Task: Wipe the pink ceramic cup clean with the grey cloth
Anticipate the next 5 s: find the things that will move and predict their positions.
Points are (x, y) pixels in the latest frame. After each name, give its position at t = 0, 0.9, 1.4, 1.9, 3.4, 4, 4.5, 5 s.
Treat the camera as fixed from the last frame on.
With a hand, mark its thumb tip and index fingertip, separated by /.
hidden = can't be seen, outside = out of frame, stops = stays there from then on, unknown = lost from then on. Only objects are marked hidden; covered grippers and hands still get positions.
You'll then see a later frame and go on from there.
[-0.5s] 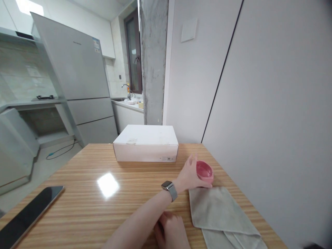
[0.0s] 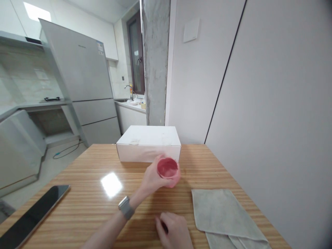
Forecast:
pink ceramic cup: (169, 172) (115, 169) stops
grey cloth: (226, 219) (211, 215) (118, 234) (82, 227) (75, 226) stops
left hand: (174, 181)/(164, 155) (122, 171)/(106, 157) (117, 213)/(122, 202) (93, 198)/(93, 188) (148, 220)/(149, 228) stops
right hand: (159, 218)/(159, 229) (226, 205)/(225, 202) (151, 231)/(149, 217) (175, 212)/(173, 215) (157, 223)/(157, 229) stops

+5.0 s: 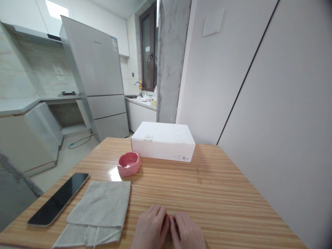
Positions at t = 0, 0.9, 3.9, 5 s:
pink ceramic cup: (129, 164) hidden (164, 166) (161, 181)
grey cloth: (99, 212) (99, 212) (205, 168) (172, 177)
right hand: (173, 220)/(172, 225) (174, 220)/(172, 225) (203, 164)/(200, 163) (169, 195)/(162, 182)

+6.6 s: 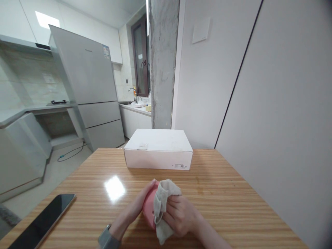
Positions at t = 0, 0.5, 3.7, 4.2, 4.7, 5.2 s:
pink ceramic cup: (150, 207) (159, 192) (170, 185) (159, 195) (164, 181) (163, 183)
grey cloth: (164, 205) (172, 190) (182, 181) (171, 193) (189, 175) (177, 178)
left hand: (157, 180)/(165, 187) (158, 181)/(166, 178) (163, 186)/(169, 178) (160, 179)/(164, 177) (152, 174)/(163, 173) (159, 182)/(155, 169)
right hand: (164, 217)/(160, 215) (169, 206)/(165, 201) (177, 197)/(170, 190) (168, 209)/(164, 205) (193, 170)/(189, 167) (178, 178)/(172, 173)

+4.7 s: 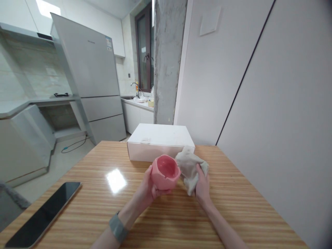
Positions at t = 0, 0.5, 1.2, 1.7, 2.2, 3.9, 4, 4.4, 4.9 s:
grey cloth: (190, 168) (180, 170) (180, 171) (182, 177) (183, 169) (181, 169) (180, 172) (184, 170) (177, 173)
left hand: (155, 166)/(165, 166) (162, 173)/(158, 162) (165, 176)/(158, 161) (168, 179)/(159, 162) (176, 189)/(161, 161) (174, 192)/(159, 161) (172, 188)/(158, 159) (169, 182)/(160, 160) (170, 184)/(157, 159)
right hand: (195, 164)/(191, 161) (180, 170)/(174, 166) (180, 161)/(172, 160) (184, 166)/(175, 164) (183, 170)/(179, 164) (183, 170)/(177, 166) (180, 172)/(175, 167) (185, 169)/(180, 166) (179, 174)/(174, 170)

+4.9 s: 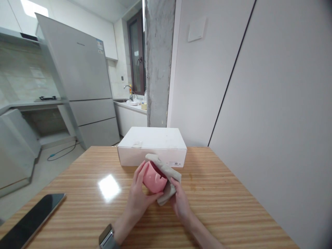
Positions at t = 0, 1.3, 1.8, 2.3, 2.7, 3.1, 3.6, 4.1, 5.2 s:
pink ceramic cup: (155, 178) (153, 173) (162, 176) (211, 184) (215, 183) stops
grey cloth: (167, 178) (169, 184) (226, 235) (244, 244) (246, 240) stops
left hand: (161, 190)/(148, 164) (159, 184)/(140, 160) (163, 180)/(153, 168) (222, 201)/(203, 170) (227, 199)/(208, 170) (216, 202)/(210, 181) (152, 228)/(154, 236) (152, 231)/(153, 240) (215, 210)/(204, 175)
right hand: (170, 178)/(166, 174) (174, 172)/(164, 170) (232, 213)/(221, 210) (254, 224)/(249, 206) (260, 225)/(255, 215) (237, 214)/(233, 207) (163, 224)/(163, 235) (162, 229)/(163, 240) (178, 238)/(173, 239)

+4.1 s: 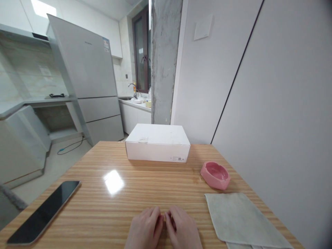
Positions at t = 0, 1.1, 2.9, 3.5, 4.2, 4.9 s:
pink ceramic cup: (215, 176) (215, 176) (130, 165) stops
grey cloth: (242, 221) (242, 221) hidden (152, 235) (97, 223) (101, 219)
left hand: (158, 215)/(159, 223) (216, 199)/(206, 169) (135, 167)/(125, 155) (142, 220)/(146, 204) (137, 198)/(140, 195) (158, 218)/(160, 224)
right hand: (167, 213)/(168, 223) (181, 223)/(176, 224) unknown

